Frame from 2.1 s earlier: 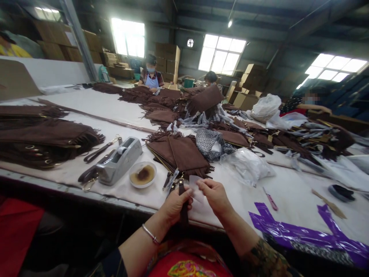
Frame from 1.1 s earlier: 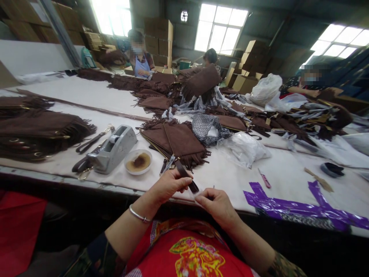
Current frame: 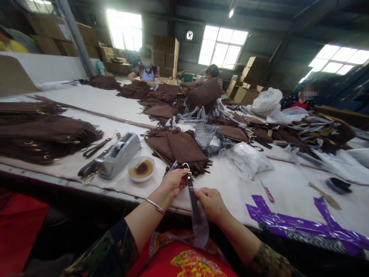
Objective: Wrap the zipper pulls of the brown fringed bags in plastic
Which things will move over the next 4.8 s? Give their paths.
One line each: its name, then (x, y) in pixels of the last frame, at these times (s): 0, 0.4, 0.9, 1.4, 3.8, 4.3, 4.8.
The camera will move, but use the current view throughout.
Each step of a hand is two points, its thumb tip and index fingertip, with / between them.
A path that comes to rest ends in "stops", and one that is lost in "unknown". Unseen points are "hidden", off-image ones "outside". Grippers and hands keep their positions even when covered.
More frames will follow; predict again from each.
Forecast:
brown wrist strap with metal clasp: (194, 202) (193, 198) (193, 201) (192, 200) hidden hidden (189, 186)
long clear plastic sleeve: (199, 222) (199, 212) (200, 220) (198, 219) hidden hidden (192, 188)
left hand: (188, 170)/(187, 171) (187, 174)/(187, 173) (181, 174)/(183, 176) (180, 172)/(183, 167) (188, 176)/(184, 172) unknown
right hand: (195, 189)/(199, 203) (188, 174)/(185, 165) (187, 177)/(182, 167) (187, 170)/(185, 170) unknown

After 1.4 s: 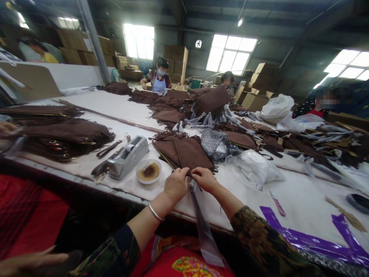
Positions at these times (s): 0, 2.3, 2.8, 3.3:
brown wrist strap with metal clasp: (197, 206) hidden hidden (195, 192)
long clear plastic sleeve: (203, 227) hidden hidden (197, 194)
left hand: (186, 176)/(189, 172) (194, 181)/(190, 177) unknown

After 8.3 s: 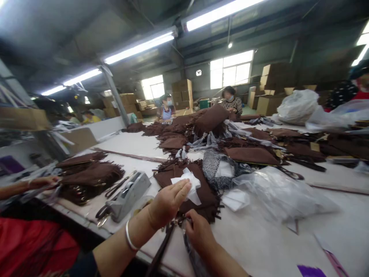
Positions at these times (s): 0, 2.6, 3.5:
bunch of white plastic sleeves: (189, 185) (121, 183) (121, 183)
clear plastic bag of white sleeves: (280, 197) (283, 190) (280, 195)
left hand: (183, 197)/(193, 186) (251, 202)/(252, 201) (224, 169)/(221, 171)

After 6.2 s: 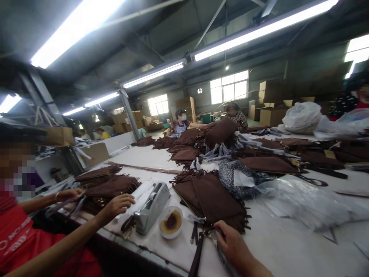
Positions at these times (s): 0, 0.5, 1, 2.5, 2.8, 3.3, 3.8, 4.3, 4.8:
brown wrist strap with metal clasp: (222, 258) (227, 264) (233, 270) outside outside (223, 274) (216, 273) (220, 275) (220, 270)
long clear plastic sleeve: (226, 264) outside outside outside outside outside outside outside outside

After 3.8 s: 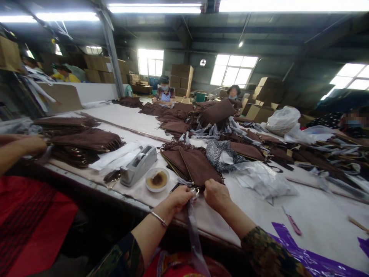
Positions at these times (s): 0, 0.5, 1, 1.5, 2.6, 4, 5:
brown wrist strap with metal clasp: (192, 218) (196, 218) (196, 216) (186, 214) (184, 211) (188, 201) (191, 201)
long clear plastic sleeve: (195, 237) (198, 237) (198, 235) (177, 239) (174, 229) (189, 200) (191, 207)
left hand: (199, 195)/(194, 197) (200, 191)/(196, 195) (198, 191)/(198, 195) (195, 199)/(197, 198) (193, 192)/(193, 206) (192, 199)/(195, 201) (200, 195)/(193, 204)
right hand: (209, 189)/(207, 189) (199, 192)/(199, 196) (199, 184)/(199, 188) (197, 187)/(198, 189) (201, 181)/(201, 182) (195, 197)/(194, 201) (196, 198)/(196, 198)

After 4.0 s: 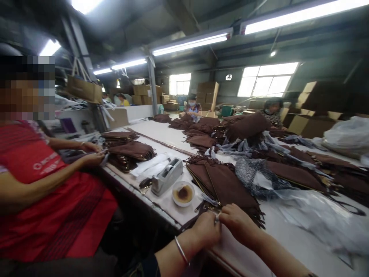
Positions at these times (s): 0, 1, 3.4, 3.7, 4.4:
brown wrist strap with metal clasp: (216, 223) (219, 224) hidden (208, 245) (221, 230)
long clear plastic sleeve: (217, 222) (219, 231) hidden (202, 267) (225, 221)
piece of clear tape: hidden hidden (146, 192) (200, 197) (227, 217)
left hand: (221, 222)/(224, 225) (229, 219)/(222, 228) unknown
right hand: (224, 221)/(222, 225) (225, 221)/(225, 221) (146, 194)/(147, 196) (203, 204)/(207, 211) (224, 223)/(230, 232)

